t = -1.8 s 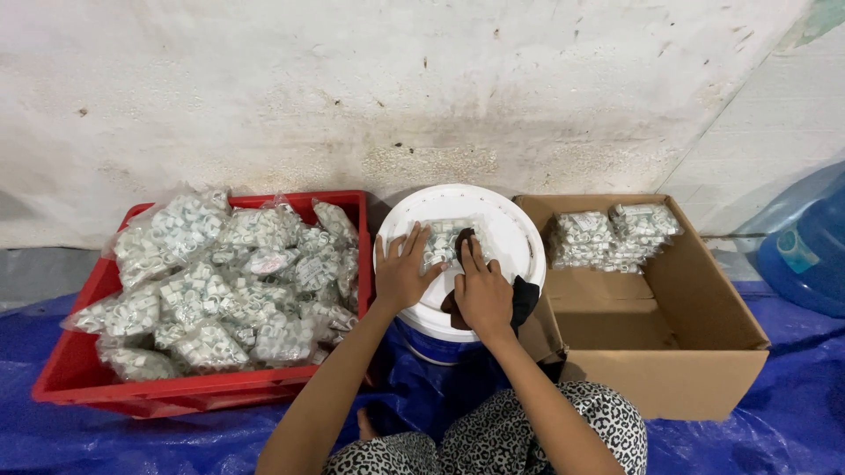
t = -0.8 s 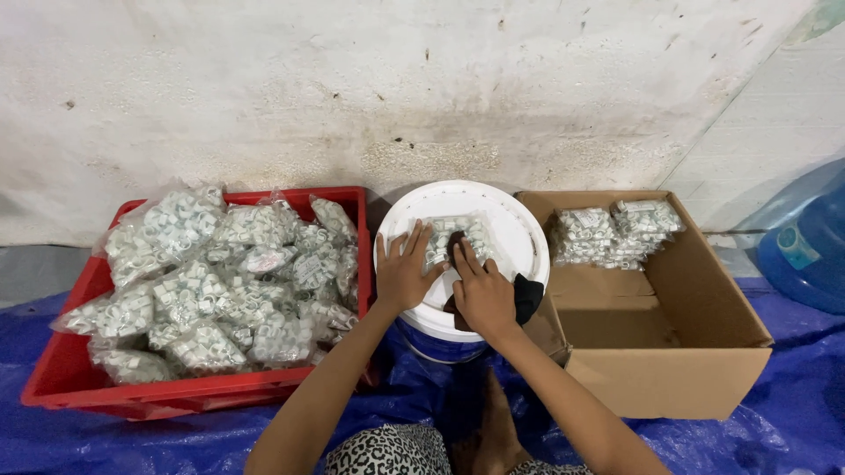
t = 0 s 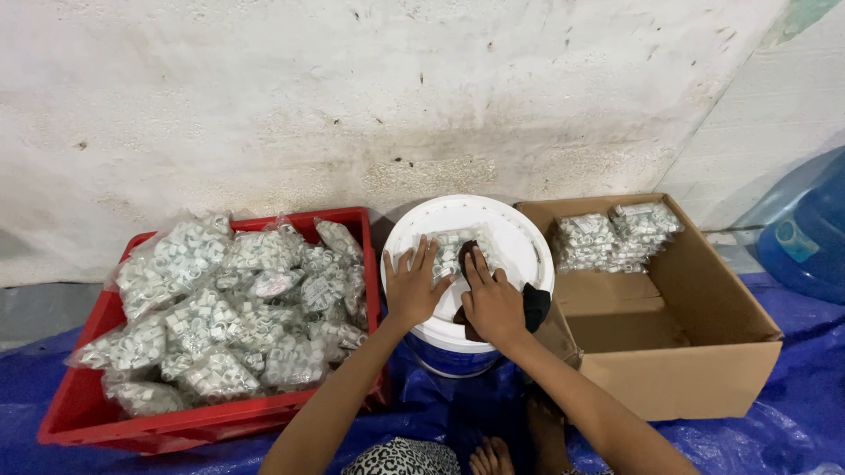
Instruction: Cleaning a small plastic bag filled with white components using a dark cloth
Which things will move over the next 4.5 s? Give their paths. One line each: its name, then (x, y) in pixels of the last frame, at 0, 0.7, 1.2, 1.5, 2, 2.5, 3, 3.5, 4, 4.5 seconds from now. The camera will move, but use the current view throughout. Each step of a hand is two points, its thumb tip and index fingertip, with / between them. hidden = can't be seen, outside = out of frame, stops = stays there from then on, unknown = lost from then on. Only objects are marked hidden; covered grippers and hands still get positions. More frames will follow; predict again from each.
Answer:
right hand: (470, 290)/(467, 254) (475, 301)/(459, 262) (473, 302)/(455, 271) (474, 297)/(463, 259) (475, 298)/(468, 259) (479, 296)/(472, 260) (479, 295)/(472, 260) (478, 296)/(468, 258) (479, 295)/(468, 260) (481, 292)/(473, 255)

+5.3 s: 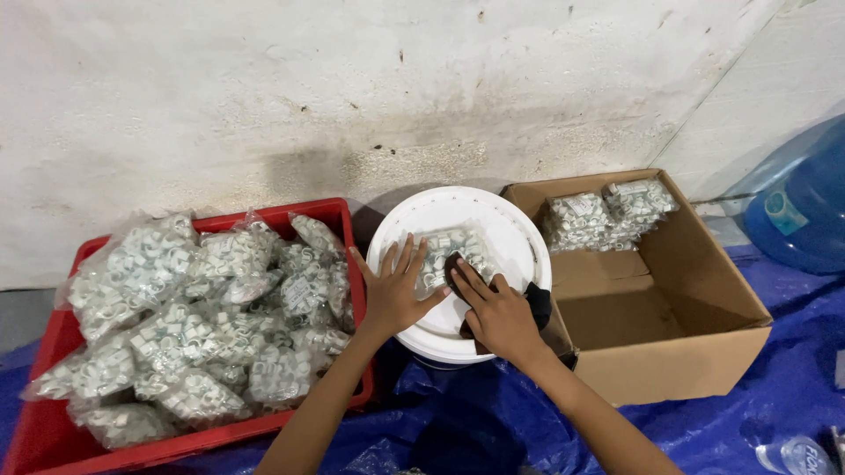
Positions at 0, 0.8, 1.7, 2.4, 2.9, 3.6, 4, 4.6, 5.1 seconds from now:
dark cloth: (499, 297) (497, 307) (491, 312) (483, 316) (480, 318) (478, 315) (485, 314) (485, 316) (492, 310)
right hand: (472, 306)/(451, 271) (468, 314)/(468, 267) (464, 317)/(447, 278) (449, 316)/(442, 274) (449, 320)/(432, 281) (445, 317)/(428, 279) (462, 313)/(449, 274) (459, 315)/(442, 277) (471, 304)/(456, 273)

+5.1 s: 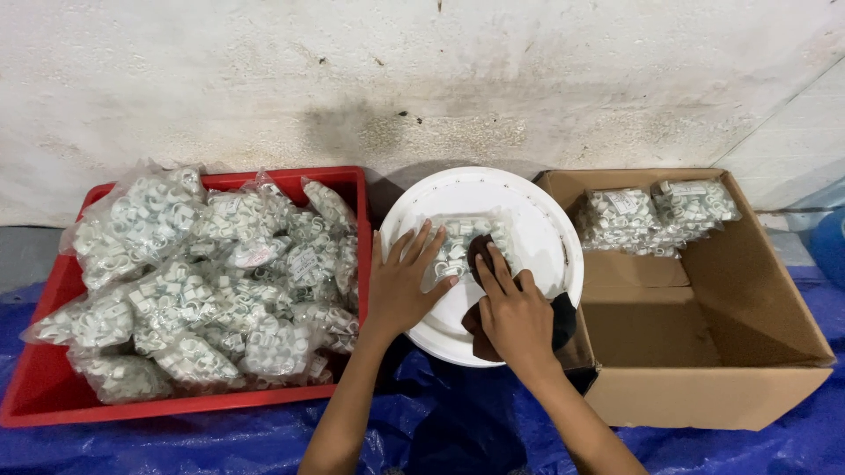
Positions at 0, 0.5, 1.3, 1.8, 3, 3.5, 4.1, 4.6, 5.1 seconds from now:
dark cloth: (516, 298) (512, 299) (508, 304) (507, 303) (511, 303) (510, 301) (519, 301) (536, 296) (538, 291)
right hand: (492, 291)/(475, 258) (487, 293)/(466, 257) (484, 301)/(474, 258) (481, 301)/(472, 259) (491, 300)/(489, 258) (486, 301)/(466, 260) (503, 296)/(484, 253) (517, 290)/(494, 252) (522, 283)/(493, 250)

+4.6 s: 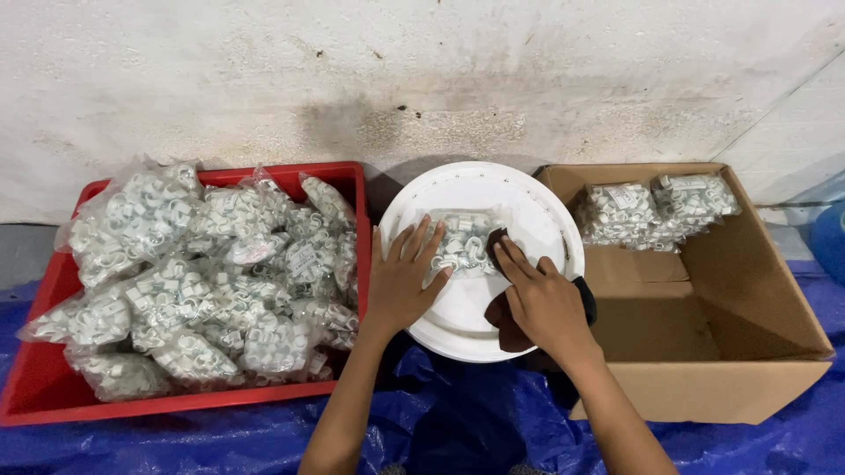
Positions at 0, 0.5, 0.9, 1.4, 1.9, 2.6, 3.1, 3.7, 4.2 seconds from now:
dark cloth: (536, 290) (538, 286) (537, 290) (532, 292) (530, 291) (529, 291) (520, 296) (517, 297) (523, 293)
left hand: (450, 268)/(443, 225) (445, 269)/(445, 227) (436, 265)/(446, 228) (448, 261)/(443, 227) (443, 259)/(447, 230) (470, 289)/(438, 224) (472, 295)/(435, 224) (461, 293)/(435, 221) (464, 291)/(427, 223)
right hand: (517, 285)/(495, 247) (522, 277)/(494, 244) (519, 283)/(489, 252) (510, 289)/(480, 258) (509, 288)/(481, 254) (509, 288)/(482, 253) (492, 301)/(465, 266) (484, 301)/(457, 267) (499, 291)/(479, 253)

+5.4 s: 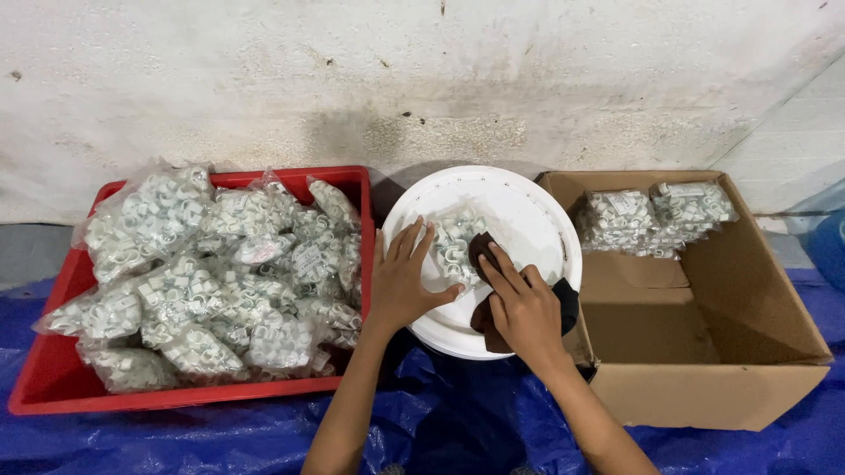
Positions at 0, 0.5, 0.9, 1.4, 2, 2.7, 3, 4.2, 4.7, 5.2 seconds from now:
right hand: (499, 287)/(478, 258) (494, 289)/(471, 262) (499, 286)/(476, 255) (499, 288)/(477, 257) (501, 287)/(479, 253) (492, 288)/(470, 258) (489, 292)/(465, 263) (486, 296)/(464, 266) (476, 301)/(451, 276) (483, 301)/(459, 273)

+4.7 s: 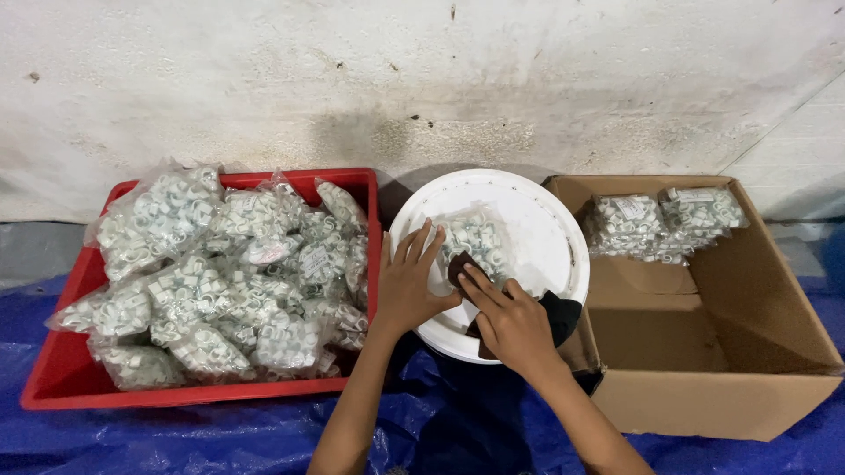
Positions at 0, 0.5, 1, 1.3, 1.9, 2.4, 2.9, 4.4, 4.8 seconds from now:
dark cloth: (515, 302) (517, 302) (516, 301) (519, 300) (526, 298) (530, 298) (530, 301) (529, 291) (517, 299)
right hand: (482, 304)/(457, 279) (489, 304)/(465, 276) (488, 304)/(464, 276) (493, 302)/(470, 273) (504, 297)/(485, 263) (510, 296)/(484, 267) (510, 300)/(479, 276) (503, 286)/(487, 252) (480, 303)/(454, 276)

